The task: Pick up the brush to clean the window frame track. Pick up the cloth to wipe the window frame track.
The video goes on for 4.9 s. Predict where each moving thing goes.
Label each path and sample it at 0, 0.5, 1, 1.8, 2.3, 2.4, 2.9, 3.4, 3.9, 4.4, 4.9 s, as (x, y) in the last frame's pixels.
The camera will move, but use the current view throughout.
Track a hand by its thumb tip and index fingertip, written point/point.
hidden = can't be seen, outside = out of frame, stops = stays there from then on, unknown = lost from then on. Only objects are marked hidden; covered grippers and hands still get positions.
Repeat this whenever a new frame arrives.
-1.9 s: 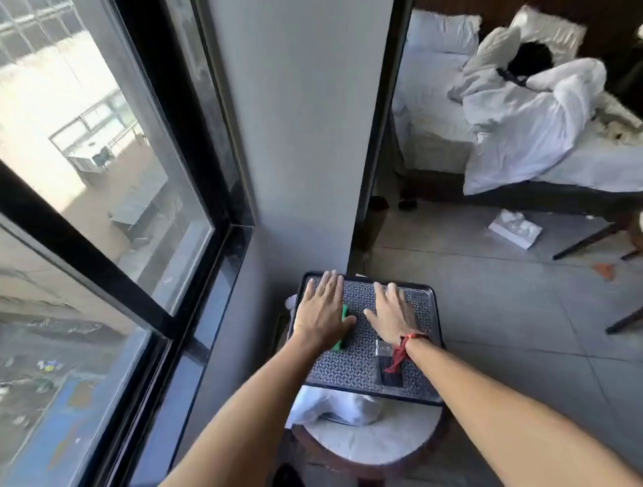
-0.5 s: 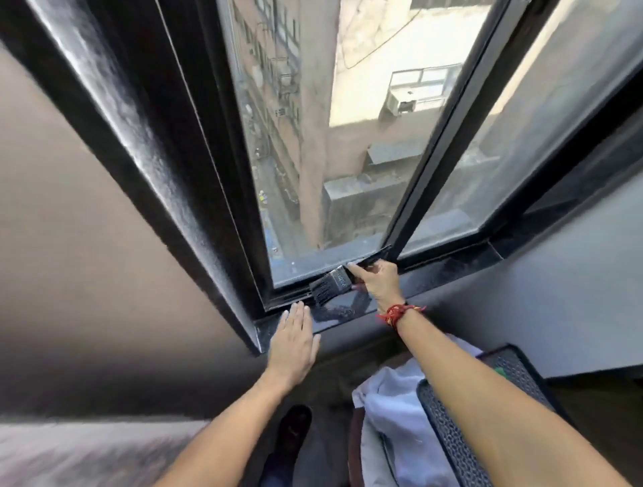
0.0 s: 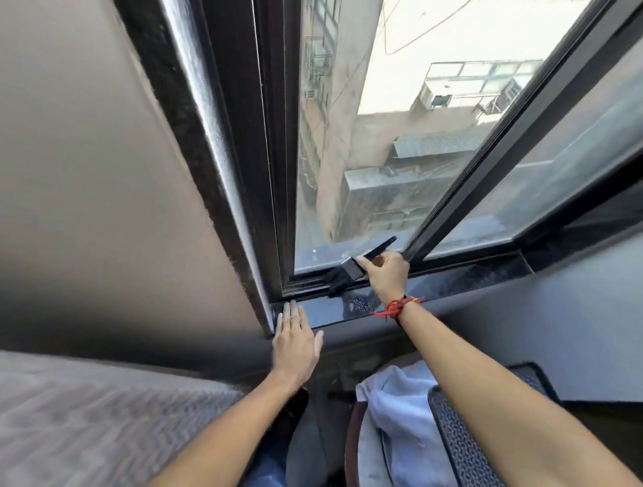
black paintbrush with metal band: (354, 268) (382, 260) (307, 276) (449, 277) (440, 278) stops
green cloth: (512, 412) (512, 412) (512, 412) (512, 412) (512, 412) (512, 412) (501, 405) (458, 297) (369, 273) (305, 289) (386, 282)
left hand: (320, 330)/(296, 303) (318, 331)/(297, 304) (317, 332)/(296, 303) (416, 318)/(429, 285) (426, 321)/(437, 291) (440, 334)/(452, 302) (463, 385)/(457, 344) (341, 332)/(317, 299) (318, 339)/(291, 309) (307, 351)/(290, 312) (309, 346)/(291, 309)
right hand: (357, 256)/(372, 271) (388, 262)/(386, 262) (315, 279)/(311, 280) (461, 274)/(468, 272) (479, 318)/(480, 308) (508, 353)/(510, 339) (500, 400)/(504, 427) (453, 304)/(470, 295) (367, 288)/(372, 274) (305, 304)/(300, 289) (404, 306)/(386, 276)

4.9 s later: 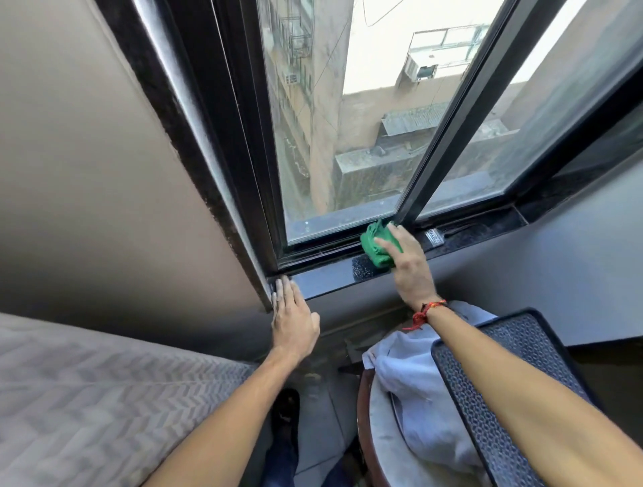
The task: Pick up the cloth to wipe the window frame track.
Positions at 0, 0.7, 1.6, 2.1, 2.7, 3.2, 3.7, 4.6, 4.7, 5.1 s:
black paintbrush with metal band: (434, 238) (434, 238) (434, 238) (435, 237) (436, 242) (306, 277) stops
green cloth: (380, 244) (324, 283) (326, 274) (390, 253) (399, 256) (393, 256) (418, 244) (459, 232) (432, 241) (423, 249)
left hand: (310, 315)/(289, 282) (311, 299)/(303, 264) (332, 309)/(336, 264) (400, 298)/(402, 245) (376, 264)/(381, 234) (320, 301)/(304, 273) (378, 280)/(377, 257) (387, 275)/(397, 249) (390, 270)/(397, 248) (389, 263)/(411, 238)
right hand: (400, 265)/(380, 238) (343, 302)/(318, 271) (401, 285)/(383, 265) (441, 227)/(448, 236) (441, 238)/(449, 240) (342, 266)/(337, 271) (403, 256)/(404, 239) (445, 245)/(443, 228) (420, 256)/(414, 240) (430, 251)/(428, 262)

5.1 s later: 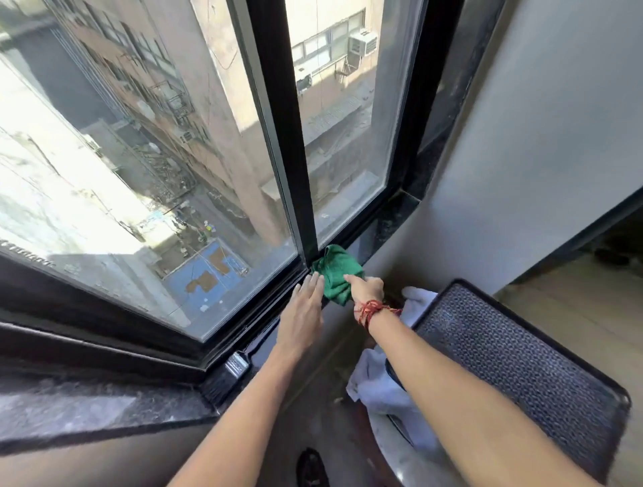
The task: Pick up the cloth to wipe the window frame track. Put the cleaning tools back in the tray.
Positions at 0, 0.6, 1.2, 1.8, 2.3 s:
black paintbrush with metal band: (237, 363) (237, 363) (237, 363) (273, 345) (510, 402)
green cloth: (338, 273) (451, 343) (452, 350) stops
left hand: (309, 306)/(319, 273) (423, 370)/(443, 345) (269, 385)/(245, 352) (282, 386)/(273, 350) (507, 443)/(515, 411)
right hand: (343, 274)/(348, 283) (469, 357)/(487, 361) (272, 334)/(280, 341) (310, 323)/(313, 311) (549, 374)/(546, 361)

